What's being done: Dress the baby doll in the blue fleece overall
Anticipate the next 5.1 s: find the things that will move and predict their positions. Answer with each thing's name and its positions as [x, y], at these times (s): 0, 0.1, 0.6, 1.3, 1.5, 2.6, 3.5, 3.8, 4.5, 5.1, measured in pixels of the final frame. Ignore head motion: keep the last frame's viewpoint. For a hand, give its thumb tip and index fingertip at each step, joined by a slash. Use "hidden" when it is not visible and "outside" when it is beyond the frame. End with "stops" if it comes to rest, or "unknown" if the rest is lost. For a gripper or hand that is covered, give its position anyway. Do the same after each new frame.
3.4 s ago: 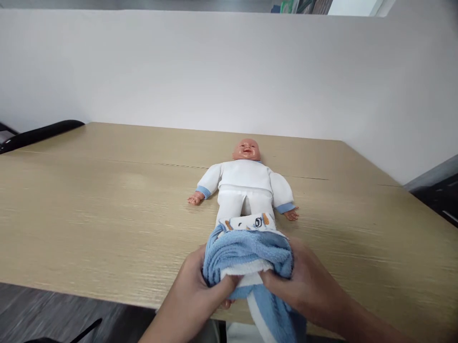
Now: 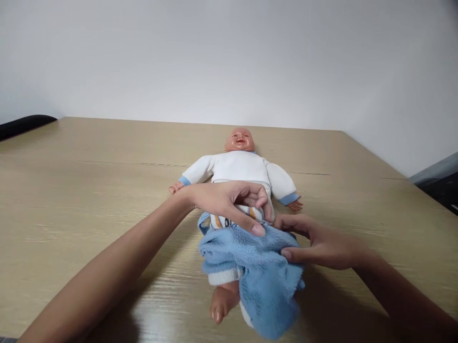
blue fleece overall: [252, 257] [253, 257] [258, 256] [265, 254] [270, 254] [263, 244] [256, 234] [256, 237] [271, 284] [268, 280]
left hand: [263, 232]/[258, 210] [267, 229]/[268, 213] [272, 236]/[288, 227] [262, 273]/[275, 259] [256, 284]/[266, 268] [241, 284]/[281, 243] [251, 267]/[290, 227] [269, 238]/[278, 230] [263, 288]/[266, 252] [257, 288]/[268, 247]
right hand: [281, 256]/[282, 245] [287, 258]/[296, 240] [296, 267]/[271, 239] [298, 263]/[271, 235] [301, 244]/[278, 233] [315, 285]/[277, 269] [278, 248]/[261, 218] [281, 230]/[268, 217] [288, 318]/[296, 296] [294, 297]/[292, 276]

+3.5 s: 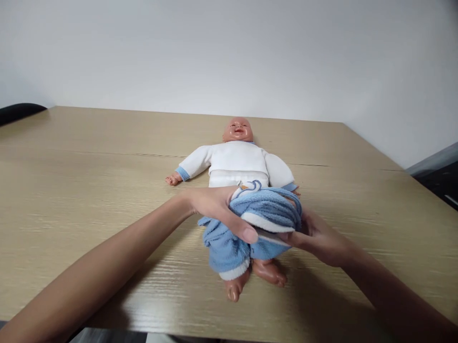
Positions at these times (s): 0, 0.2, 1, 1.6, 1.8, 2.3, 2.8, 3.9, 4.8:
blue fleece overall: [254, 221] [253, 225] [268, 269] [265, 265] [265, 258] [267, 243] [260, 239] [242, 223] [242, 211]
baby doll: [238, 176] [238, 176] [238, 176] [238, 176] [238, 176] [238, 176] [238, 176] [238, 176] [241, 185]
left hand: [249, 252]/[288, 215] [267, 225]/[275, 218] [259, 273]/[263, 240] [254, 273]/[266, 234] [258, 270]/[264, 229] [259, 259]/[269, 221] [248, 254]/[251, 240] [213, 189]/[214, 189] [221, 164]/[217, 175]
right hand: [275, 235]/[259, 207] [279, 217]/[266, 206] [283, 300]/[292, 281] [290, 281]/[288, 262] [290, 276]/[286, 256] [293, 263]/[292, 245] [285, 255]/[282, 238] [269, 193]/[263, 190] unknown

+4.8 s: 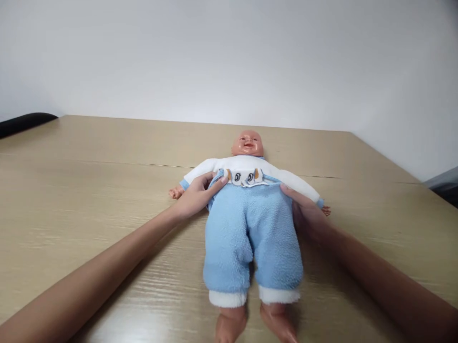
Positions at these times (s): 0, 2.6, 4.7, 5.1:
left hand: [230, 178]/[225, 188] [214, 181]/[222, 181] [206, 184]/[200, 191] [204, 178]/[204, 185]

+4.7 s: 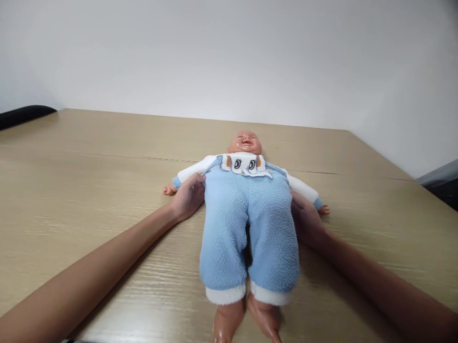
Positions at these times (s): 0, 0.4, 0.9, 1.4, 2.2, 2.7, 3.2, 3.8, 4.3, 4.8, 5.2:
left hand: [206, 177]/[201, 183] [204, 170]/[204, 178] [214, 171]/[212, 180] [211, 169]/[209, 169] [209, 173]/[211, 171] [197, 174]/[199, 169] [200, 162]/[200, 169] [214, 156]/[211, 161] [221, 159]/[218, 158] unknown
right hand: [281, 190]/[281, 197] [283, 196]/[285, 193] [279, 188]/[280, 187] [265, 158]/[266, 157] [206, 157]/[206, 154] [217, 156]/[208, 153] [221, 165]/[226, 166] [231, 160]/[234, 163] [235, 158]/[238, 160] stops

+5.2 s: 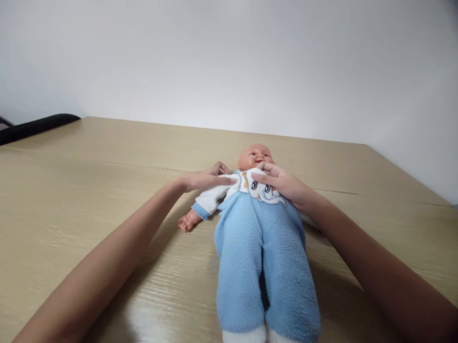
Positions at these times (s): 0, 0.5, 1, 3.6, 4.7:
blue fleece overall: [263, 243] [260, 244] [253, 242] [255, 248] [253, 249]
left hand: [236, 181]/[230, 175] [235, 178]/[239, 174] [300, 192]/[294, 191] [280, 182]/[286, 180] [226, 199]/[223, 202]
right hand: [251, 175]/[256, 177] [304, 209]/[305, 198] [329, 213]/[335, 193] [301, 205]/[294, 199] [289, 219]/[285, 215]

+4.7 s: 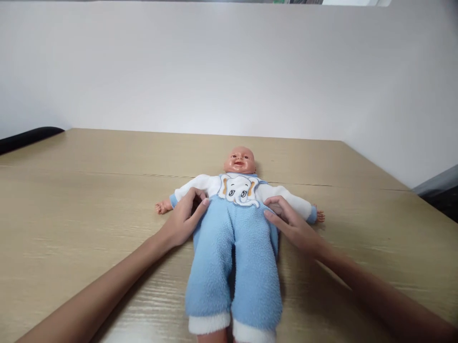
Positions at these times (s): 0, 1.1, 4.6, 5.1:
left hand: [208, 199]/[207, 202] [276, 205]/[275, 189] unknown
right hand: [265, 212]/[263, 210] [299, 218]/[301, 203] [226, 204]/[228, 206] [268, 220]/[267, 217]

